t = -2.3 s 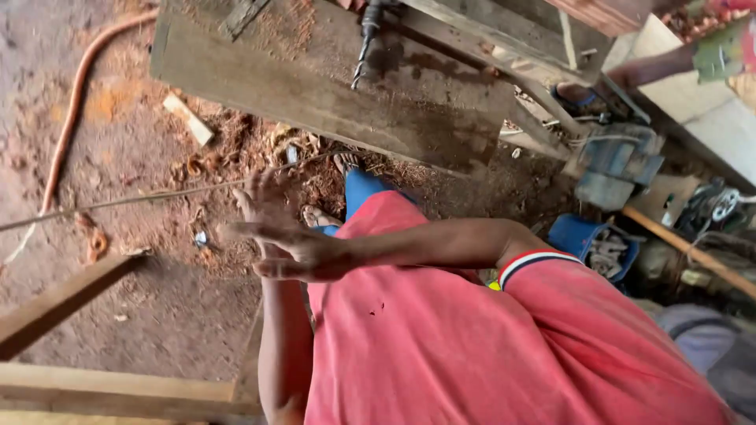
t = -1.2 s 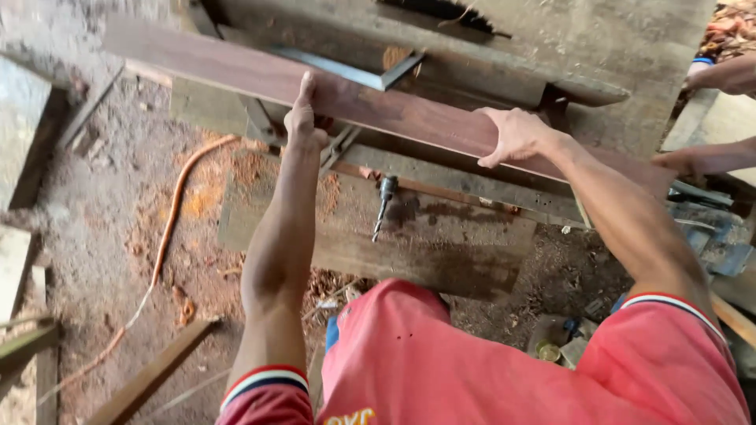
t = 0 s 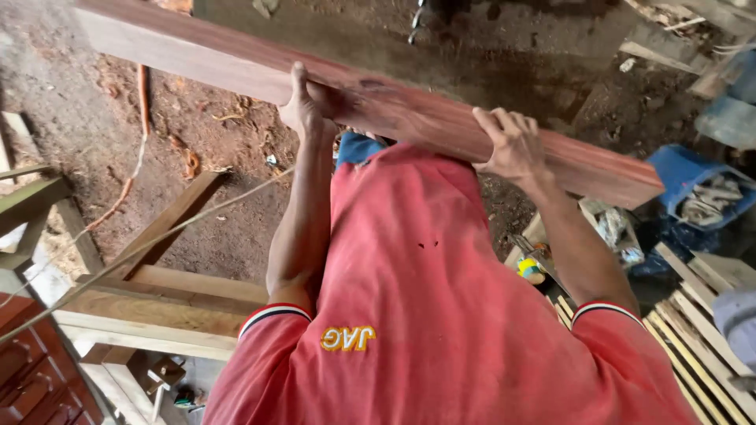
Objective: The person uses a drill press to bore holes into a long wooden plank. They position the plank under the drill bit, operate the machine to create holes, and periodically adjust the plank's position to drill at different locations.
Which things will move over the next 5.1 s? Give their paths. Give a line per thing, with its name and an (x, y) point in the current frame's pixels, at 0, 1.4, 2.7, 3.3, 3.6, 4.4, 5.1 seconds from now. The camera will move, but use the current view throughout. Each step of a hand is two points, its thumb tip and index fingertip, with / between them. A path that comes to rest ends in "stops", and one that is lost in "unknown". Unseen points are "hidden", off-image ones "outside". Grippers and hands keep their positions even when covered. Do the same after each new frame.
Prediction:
long reddish wooden plank: (372, 104) outside (383, 87) (369, 83) (372, 46) (362, 53) (348, 52)
left hand: (298, 65)/(290, 89) (343, 169)/(347, 174) outside outside unknown
right hand: (472, 172)/(475, 108) (478, 106)/(494, 47) (473, 118)/(500, 66) (480, 106)/(490, 61) (460, 97)/(476, 42) (460, 102)/(467, 51) (455, 106)/(464, 48)

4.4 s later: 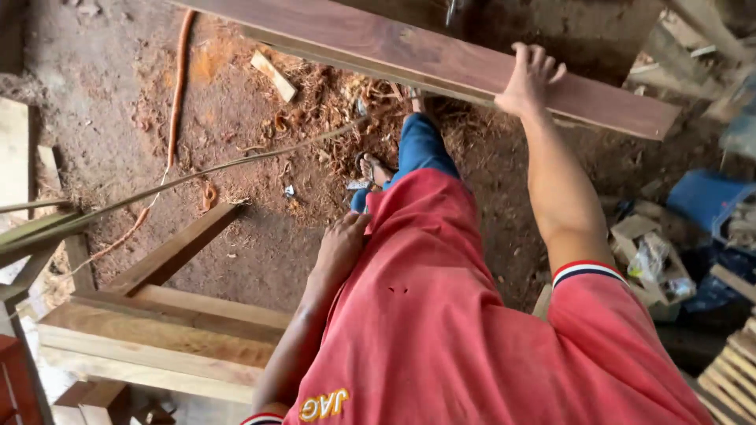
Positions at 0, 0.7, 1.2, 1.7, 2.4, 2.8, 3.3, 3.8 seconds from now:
long reddish wooden plank: (408, 53) (398, 45) (424, 42) (418, 50) (421, 30) (425, 29) (426, 28) (427, 22)
left hand: (373, 233)/(375, 215) (363, 57)/(359, 27) (339, 45)/outside (330, 35)/(335, 9) (324, 3)/outside outside outside outside
right hand: (509, 98)/(517, 45) (506, 99)/(517, 37) (501, 104)/(525, 38) (514, 83)/(524, 46) (523, 65)/(523, 47) (526, 66)/(524, 45) (520, 60)/(525, 42) (499, 60)/(533, 45)

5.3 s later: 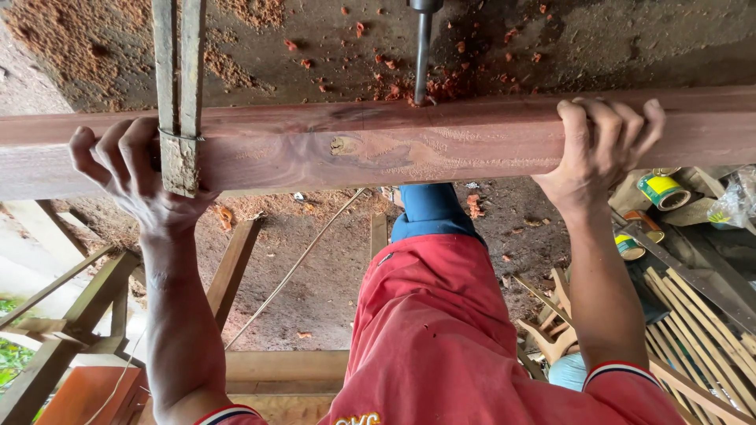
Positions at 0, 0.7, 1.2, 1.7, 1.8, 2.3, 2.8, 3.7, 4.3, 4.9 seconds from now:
long reddish wooden plank: (376, 142) (375, 136) (377, 142) (381, 164) (381, 162) (381, 161) (382, 153) (379, 148) (378, 137) (376, 134)
left hand: (187, 153)/(174, 143) (176, 142)/(175, 125) (205, 149)/(176, 130) (223, 178)/(199, 152) (210, 172)/(203, 149) (206, 169)/(211, 150) (202, 166)/(210, 150) (206, 156)/(211, 146) (195, 151)/(203, 132) (190, 133)/(185, 120)
right hand: (522, 132)/(566, 107) (528, 129)/(569, 104) (524, 133)/(567, 107) (520, 151)/(556, 131) (526, 155)/(557, 133) (526, 141)/(561, 131) (531, 143)/(562, 131) (519, 143)/(568, 125) (536, 131)/(568, 112) (537, 130)/(575, 103)

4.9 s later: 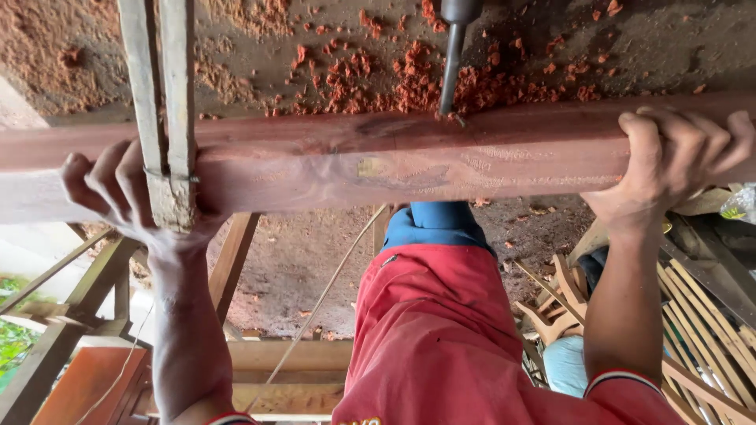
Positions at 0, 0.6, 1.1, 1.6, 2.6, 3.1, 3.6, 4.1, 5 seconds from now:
long reddish wooden plank: (396, 158) (406, 211) (397, 208) (410, 215) (406, 215) (412, 213) (414, 196) (410, 183) (417, 172)
left hand: (180, 164)/(174, 145) (238, 238)/(232, 232) (557, 296)/(572, 221) (291, 261)/(217, 231) (289, 255)/(221, 231) (274, 259)/(228, 222) (257, 242)/(220, 191) (211, 198)/(191, 186) (209, 193)/(185, 173)
right hand: (579, 151)/(626, 120) (546, 221)/(601, 199) (562, 190)/(588, 201) (569, 200)/(595, 208) (554, 197)/(591, 212) (607, 195)/(607, 190) (578, 187)/(600, 173) (596, 180)/(604, 163) (588, 167)/(625, 140)

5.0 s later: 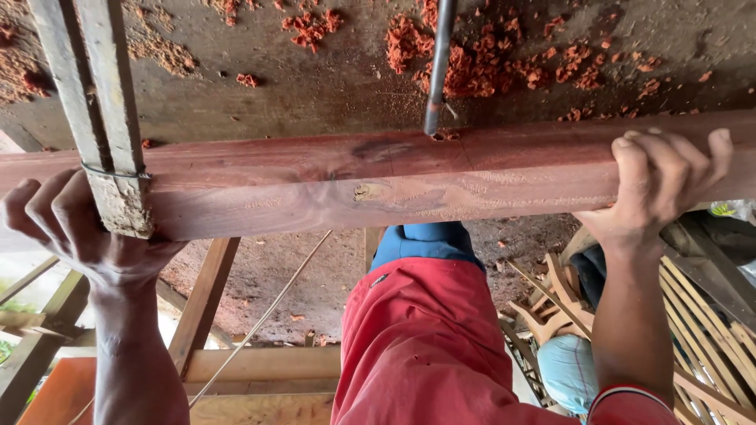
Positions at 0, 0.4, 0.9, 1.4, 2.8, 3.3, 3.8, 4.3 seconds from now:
long reddish wooden plank: (396, 177) (393, 178) (393, 171) (393, 163) (405, 149) (377, 136) (328, 105) (389, 141)
left hand: (161, 203)/(131, 180) (148, 200)/(129, 177) (122, 198)/(121, 175) (125, 192)/(116, 175) (184, 201)/(134, 194) (185, 264)/(105, 196) unknown
right hand: (581, 171)/(620, 142) (602, 168)/(621, 139) (589, 156)/(621, 135) (605, 152)/(626, 125) (538, 178)/(616, 140) (528, 224)/(610, 154) (528, 209)/(593, 138) outside

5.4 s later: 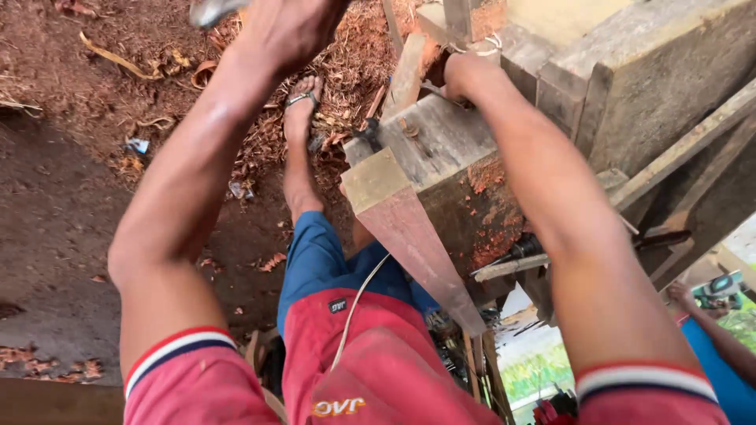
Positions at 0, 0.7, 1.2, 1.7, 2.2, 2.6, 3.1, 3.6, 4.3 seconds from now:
metal socket wrench: hidden (509, 69) (700, 179) (635, 328) (590, 284) (599, 286) (572, 266) (571, 263) (653, 307)
silver adjustable wrench: hidden (387, 99) (424, 77) (561, 163) hidden hidden hidden hidden hidden
right hand: (464, 91)/(463, 90) (517, 55)/(507, 57) (684, 201)/(677, 180) (626, 324)/(631, 315) (588, 361)/(600, 345) (524, 344)/(529, 327) (527, 342)/(526, 321) (532, 345)/(530, 322) (573, 341)/(565, 332)

